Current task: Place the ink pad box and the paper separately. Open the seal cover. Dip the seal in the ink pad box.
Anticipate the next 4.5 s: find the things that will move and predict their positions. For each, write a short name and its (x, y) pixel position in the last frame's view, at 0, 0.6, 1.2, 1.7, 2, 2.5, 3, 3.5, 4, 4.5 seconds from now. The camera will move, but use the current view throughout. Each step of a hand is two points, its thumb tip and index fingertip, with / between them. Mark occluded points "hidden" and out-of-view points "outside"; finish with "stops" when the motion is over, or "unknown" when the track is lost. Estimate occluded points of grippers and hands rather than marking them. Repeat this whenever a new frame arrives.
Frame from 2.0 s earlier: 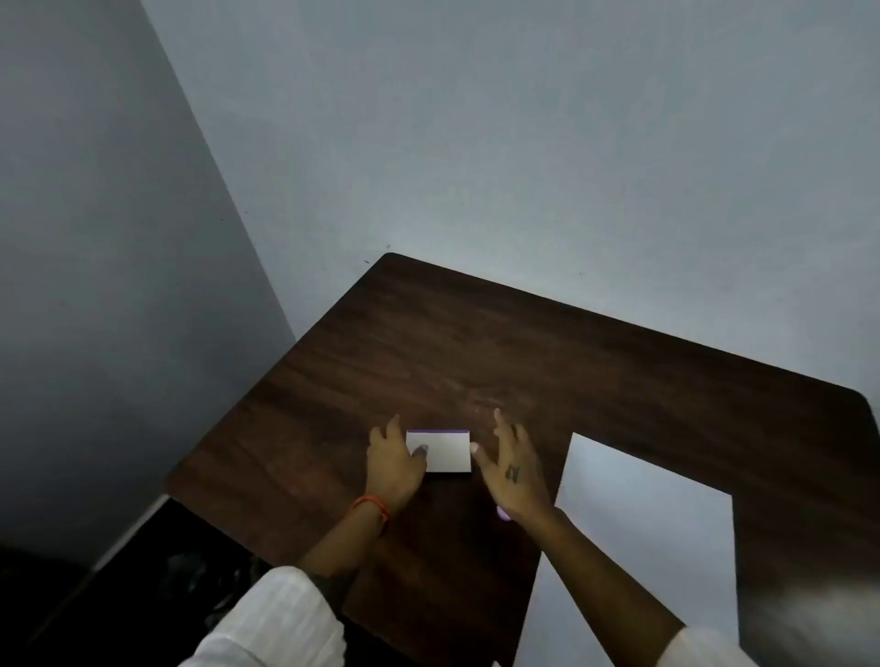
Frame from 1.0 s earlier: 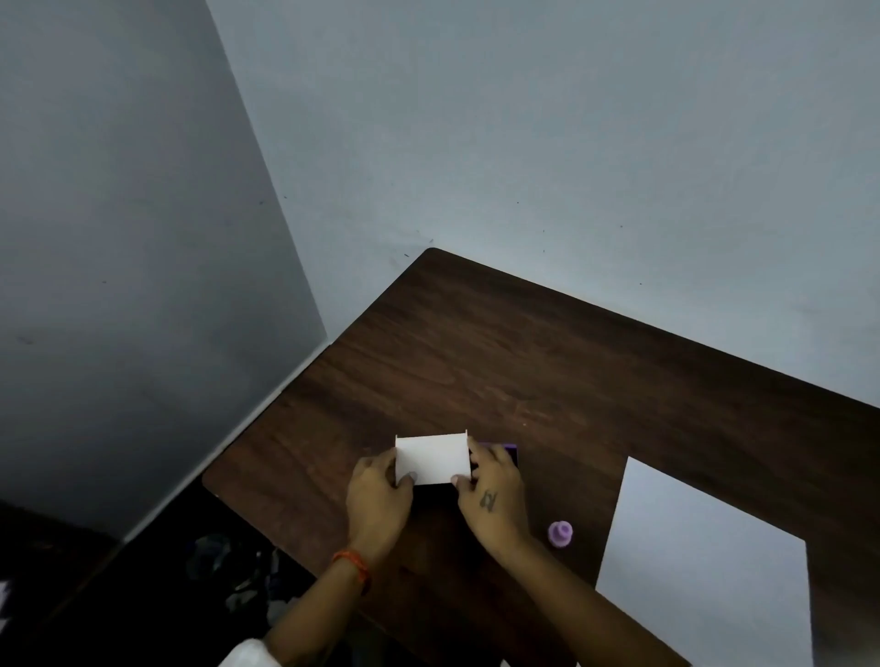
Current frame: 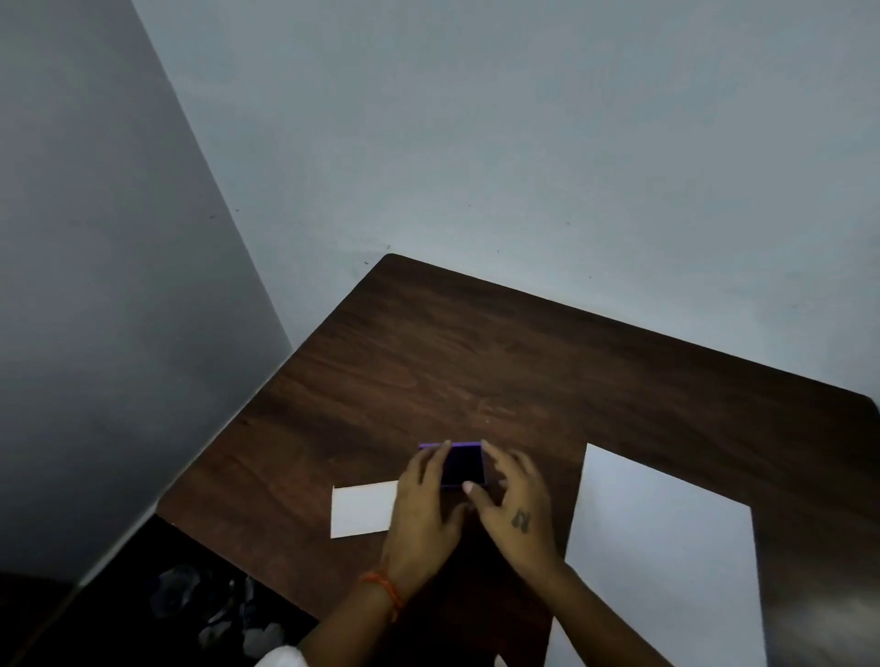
small lilac seal stamp: (526, 522) (529, 518) (539, 509) (533, 510) (533, 510) (543, 505) (540, 490) (485, 451) (472, 443) (476, 437)
round lilac seal cap: hidden hidden (523, 514) (516, 511) (517, 510) (514, 521) (511, 532) stops
left hand: (464, 497)/(449, 437) (518, 516)/(524, 503) (528, 526)/(525, 511) (522, 526)/(517, 508) (518, 526)/(520, 499) (516, 534)/(518, 512) (480, 509)/(480, 478) (425, 487)/(412, 430) (429, 486)/(420, 426) (438, 492)/(430, 434)
right hand: (465, 483)/(482, 438) (525, 520)/(526, 528) (523, 502)/(535, 511) (524, 504)/(529, 497) (523, 505)/(531, 492) (547, 507)/(540, 494) (542, 500)/(531, 483) (489, 465)/(477, 449) (479, 449)/(470, 431) (484, 440)/(477, 426)

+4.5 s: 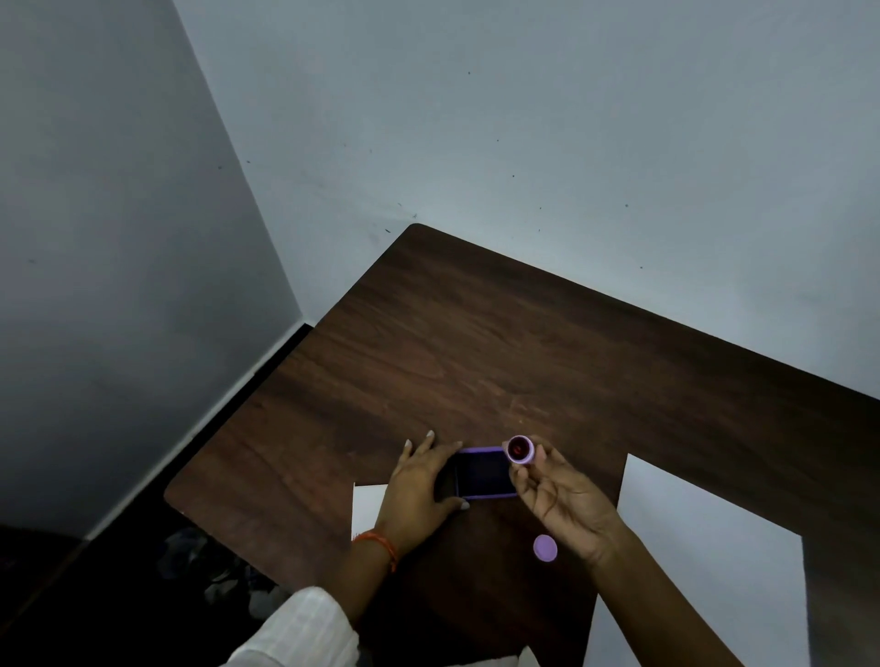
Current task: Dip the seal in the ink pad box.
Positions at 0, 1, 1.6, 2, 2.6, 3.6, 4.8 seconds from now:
small lilac seal stamp: (521, 451) (483, 468) (470, 474) (487, 472) (489, 468) (504, 457) (503, 455)
right hand: (530, 454)/(521, 439) (483, 469)/(477, 453) (477, 484)/(467, 460) (489, 481)/(481, 469) (492, 459)/(485, 464) (510, 452)/(505, 450) (513, 457)/(504, 446)

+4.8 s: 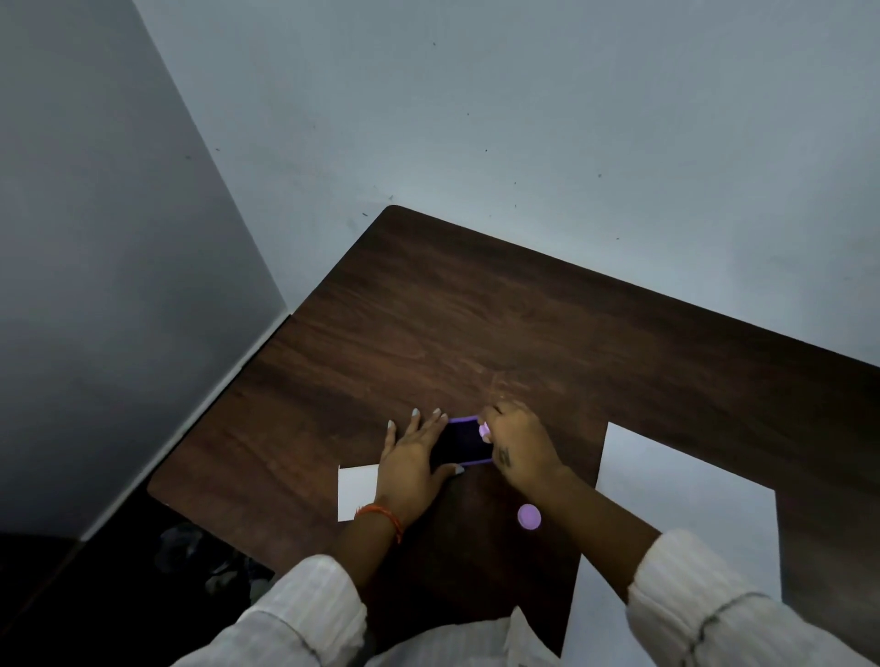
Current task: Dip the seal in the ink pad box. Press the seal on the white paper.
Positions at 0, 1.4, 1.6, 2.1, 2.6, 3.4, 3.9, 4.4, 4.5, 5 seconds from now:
small lilac seal stamp: (485, 430) (463, 434) (468, 442) (474, 434) (670, 471) (641, 427) (620, 431) stops
left hand: (458, 457)/(443, 405) (456, 457)/(445, 405) (457, 456)/(443, 404) (459, 458)/(443, 405) (542, 460)/(540, 403) (603, 471)/(607, 413) (604, 472)/(610, 421) stops
right hand: (495, 431)/(485, 421) (467, 426)/(464, 422) (468, 429)/(469, 438) (476, 428)/(471, 425) (677, 472)/(657, 463) (635, 422)/(640, 422) (615, 426)/(624, 423) stops

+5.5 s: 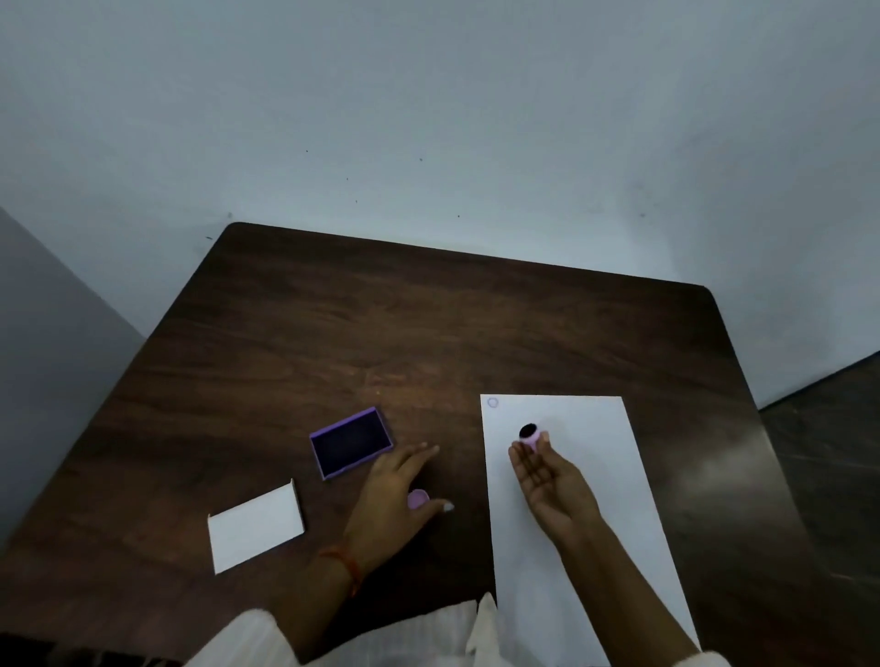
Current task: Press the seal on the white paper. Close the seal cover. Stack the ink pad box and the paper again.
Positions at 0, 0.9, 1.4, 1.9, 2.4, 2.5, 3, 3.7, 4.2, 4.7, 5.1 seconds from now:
small white paper card: (256, 527) (256, 527) (256, 527) (256, 527) (256, 527) (256, 527) (256, 527) (256, 527) (263, 523) (277, 517) (339, 450)
small lilac seal stamp: (531, 436) (480, 460) (432, 485) (431, 492) (433, 488) (433, 489) (435, 483) (439, 469) stops
round lilac seal cap: (418, 499) (414, 493) (410, 498) (413, 501) (417, 500) (417, 500) (418, 491) (436, 478) stops
left hand: (452, 500)/(439, 438) (423, 505)/(421, 469) (425, 513)/(413, 468) (424, 520)/(414, 496) (426, 514)/(419, 495) (426, 516)/(420, 495) (424, 503)/(421, 487) (394, 498)/(381, 460) (255, 512)/(221, 484) (252, 526)/(213, 512) (301, 476)/(280, 447)
right hand: (534, 437)/(518, 435) (480, 462)/(475, 454) (421, 488)/(427, 468) (413, 497)/(417, 490) (422, 490)/(425, 471) (422, 490)/(425, 476) (411, 490)/(415, 481) (413, 477)/(431, 450) (302, 500)/(317, 476) (295, 520)/(302, 491) (363, 453)/(371, 428)

